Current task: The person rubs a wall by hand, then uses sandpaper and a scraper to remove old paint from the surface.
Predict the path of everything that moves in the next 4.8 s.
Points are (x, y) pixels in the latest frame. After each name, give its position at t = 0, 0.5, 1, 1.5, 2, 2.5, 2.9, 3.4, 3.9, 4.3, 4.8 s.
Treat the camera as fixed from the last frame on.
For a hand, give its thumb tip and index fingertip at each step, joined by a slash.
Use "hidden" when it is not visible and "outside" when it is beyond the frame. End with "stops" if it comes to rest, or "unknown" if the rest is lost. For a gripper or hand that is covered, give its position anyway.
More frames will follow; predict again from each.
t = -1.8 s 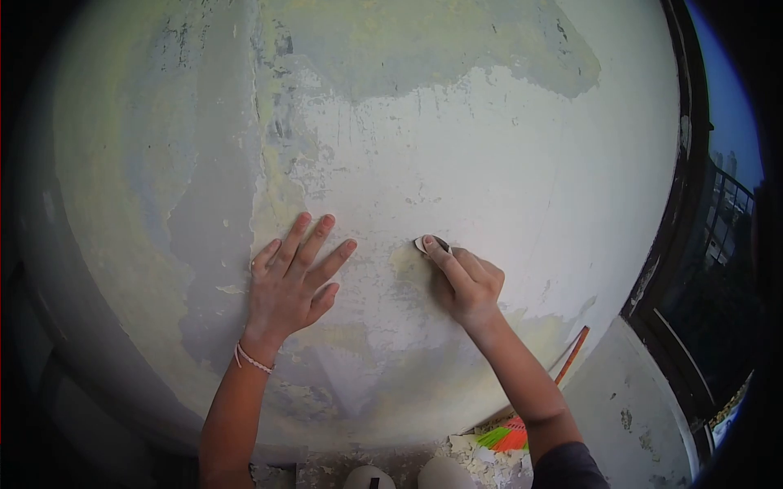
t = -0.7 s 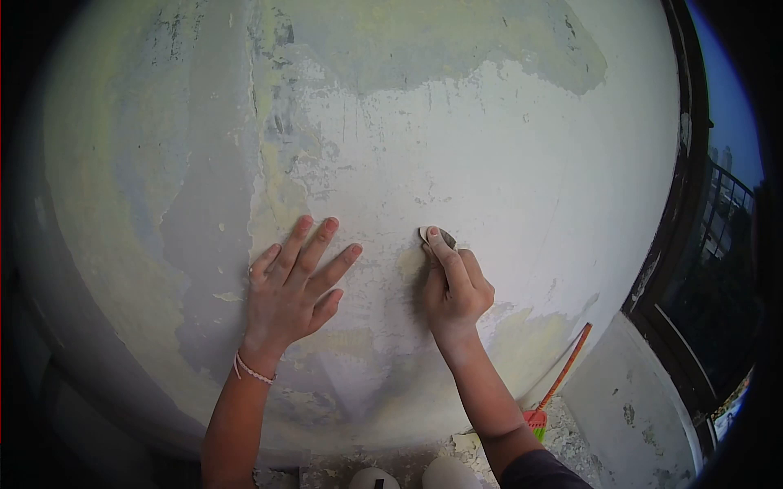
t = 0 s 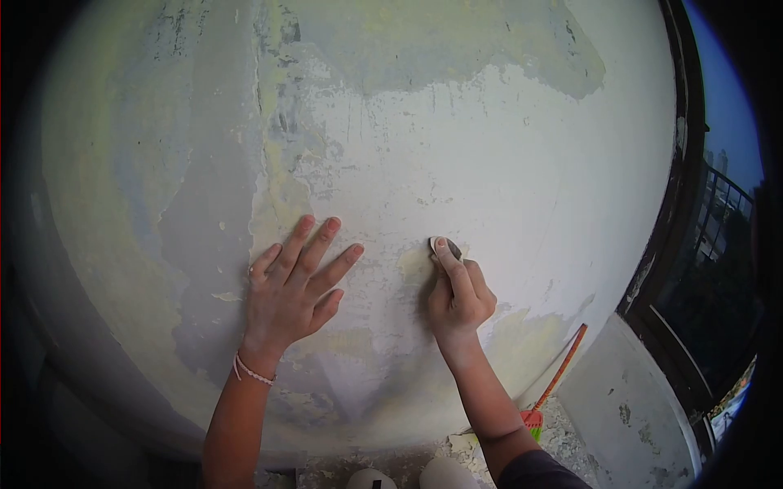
folded sandpaper: (444, 248) (437, 248) (411, 260) (425, 248) (403, 253) (382, 257) (403, 248) (390, 255) (392, 254) (431, 244) (421, 245)
right hand: (443, 263)/(432, 242) (446, 261)/(434, 241) (432, 272)/(414, 251) (434, 255)/(424, 249) (426, 256)/(416, 255) (414, 264)/(402, 261) (426, 253)/(413, 249) (418, 263)/(401, 256) (419, 262)/(400, 253) (457, 255)/(445, 249) (451, 250)/(441, 245)

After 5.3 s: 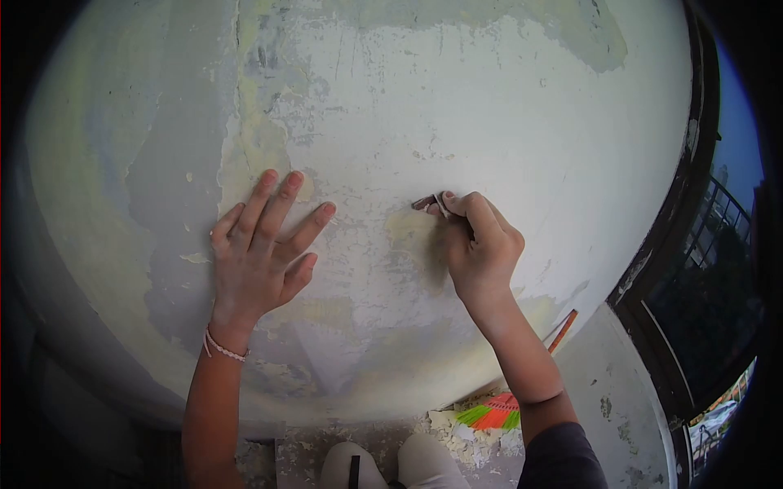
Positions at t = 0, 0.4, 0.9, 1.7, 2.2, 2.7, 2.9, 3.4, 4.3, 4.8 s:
folded sandpaper: (432, 203) (462, 291) (464, 388) (434, 443) (413, 436) (412, 449) (412, 429) (398, 390) (354, 240) hidden
left hand: (309, 249)/(327, 204) (310, 246)/(322, 193) (411, 299)/(454, 264) (433, 439)/(430, 425) (404, 433)/(401, 423) (402, 429)/(408, 420) (412, 430)/(407, 415) (341, 407)/(348, 393) (297, 384)/(309, 377) (263, 407)/(272, 399)
right hand: (449, 214)/(447, 209) (464, 293)/(469, 290) (475, 381)/(464, 381) (441, 427)/(435, 433) (410, 458)/(413, 444) (400, 476)/(407, 428) (420, 448)/(410, 421) (435, 367)/(468, 334) (341, 274)/(348, 205) (397, 324)/(387, 292)

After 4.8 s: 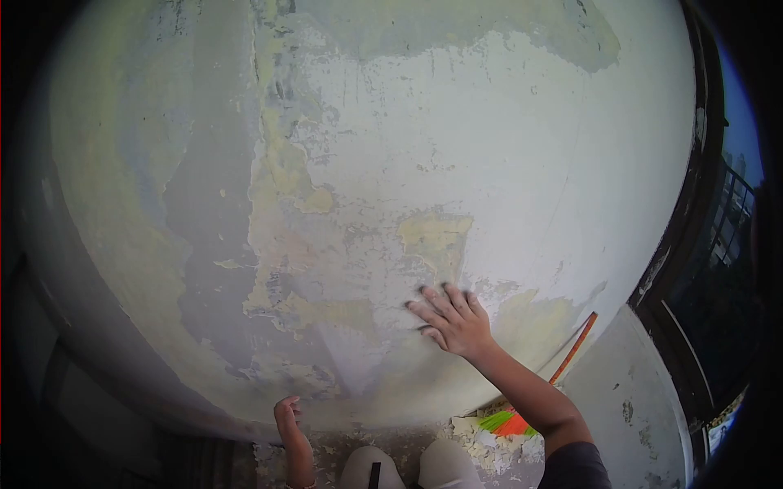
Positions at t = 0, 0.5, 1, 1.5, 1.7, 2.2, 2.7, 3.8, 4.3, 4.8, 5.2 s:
folded sandpaper: hidden hidden hidden hidden hidden (327, 279) (265, 186) (390, 112) (479, 119) (543, 131) (535, 162)
left hand: (287, 404)/(296, 398) (298, 410)/(311, 404) (285, 408)/(301, 401) (318, 417)/(329, 407) (331, 424)/(342, 416) (309, 439)/(324, 429) (294, 443)/(311, 431) (304, 435)/(323, 428) (332, 396)/(339, 387) (360, 244)/(365, 184) (384, 215)/(383, 157)
right hand: (414, 325)/(403, 294) (397, 333)/(387, 307) (365, 309)/(359, 273) (301, 239)/(286, 185) (353, 338)/(326, 317) (322, 311)/(322, 261) (258, 228)/(262, 157) (362, 163)/(381, 90) (444, 296)/(437, 257) (501, 164)/(511, 116) (561, 200)/(573, 163)

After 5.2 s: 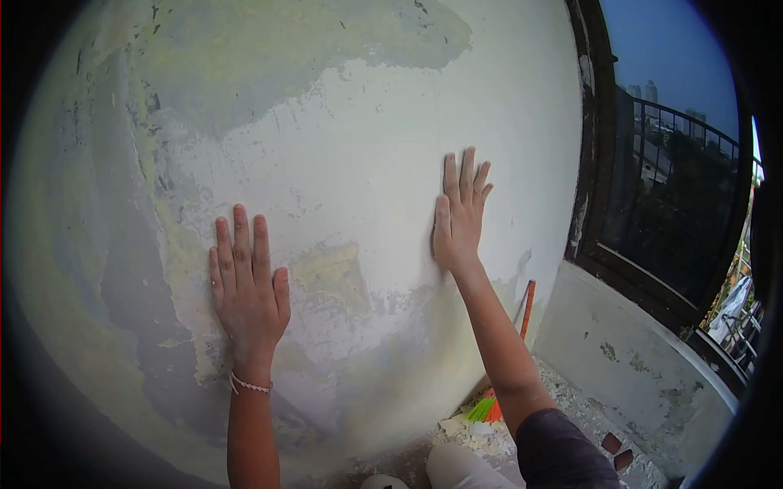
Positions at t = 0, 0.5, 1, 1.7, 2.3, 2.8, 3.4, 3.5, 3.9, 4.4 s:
folded sandpaper: (397, 173) (398, 208) (369, 248) (383, 263) (322, 236) hidden hidden hidden hidden hidden
left hand: (276, 265)/(259, 216) (277, 264)/(256, 215) (280, 270)/(259, 222) (266, 288)/(255, 239) (215, 327)/(218, 295) (203, 287)/(202, 255) (157, 248)/(168, 214) (163, 243)/(170, 208) (222, 176)/(206, 111) (327, 216)/(318, 154)
right hand: (440, 197)/(443, 159) (371, 235)/(365, 191) (346, 269)/(355, 219) (365, 271)/(371, 227) (300, 262)/(280, 218) (242, 229)/(231, 174) (181, 162)/(162, 114) (253, 111)/(239, 62) (459, 181)/(478, 153) (408, 325)/(417, 294)

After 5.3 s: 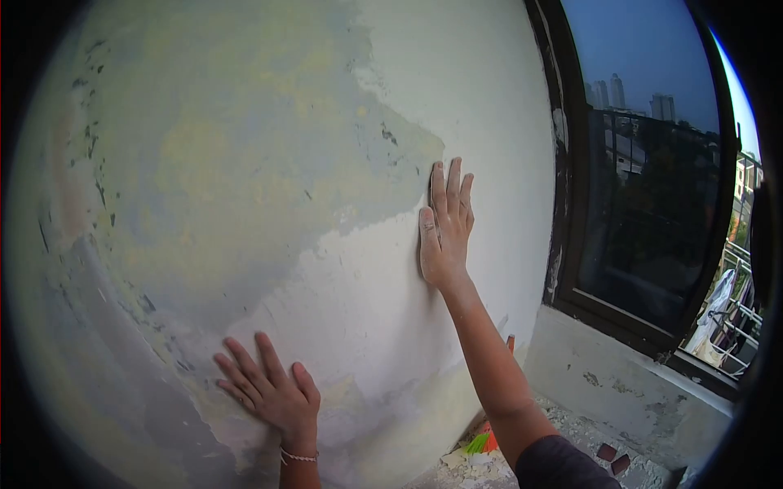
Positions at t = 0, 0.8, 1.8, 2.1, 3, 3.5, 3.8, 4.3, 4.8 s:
folded sandpaper: (436, 192) outside outside outside outside outside outside (417, 152) outside
right hand: (425, 207)/(437, 168) outside outside outside outside outside outside (389, 176)/(382, 149) outside

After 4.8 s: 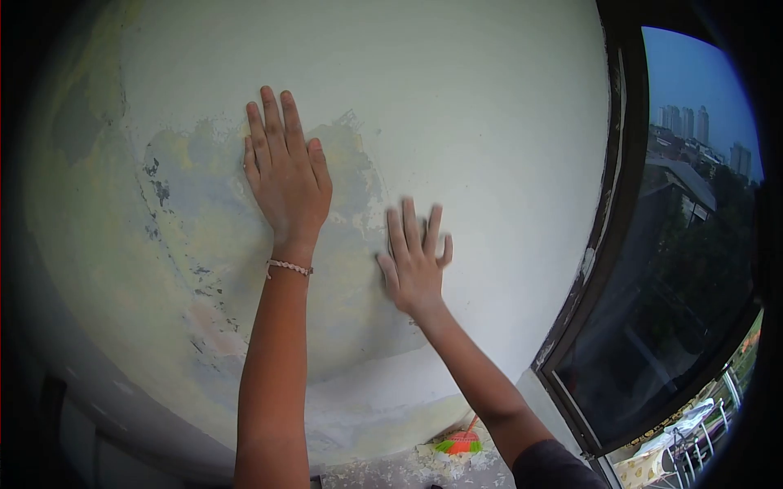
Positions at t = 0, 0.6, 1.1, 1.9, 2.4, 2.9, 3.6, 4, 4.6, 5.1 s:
folded sandpaper: (411, 232) (424, 297) (474, 401) (274, 211) (308, 230) (307, 228) (283, 167) (283, 165) (298, 184) (301, 255)
left hand: (312, 140)/(289, 93) (316, 251)/(290, 216) (384, 241)/(397, 198) (179, 203)/(178, 156) (176, 207)/(175, 162) (175, 208)/(172, 165) (174, 211)/(172, 168) unknown
right hand: (381, 251)/(392, 210) (404, 321)/(396, 292) (473, 410)/(472, 398) (298, 223)/(267, 192) (325, 232)/(293, 208) (318, 236)/(292, 205) (287, 200)/(273, 156) (280, 200)/(268, 157) (310, 201)/(276, 171) (303, 261)/(299, 249)

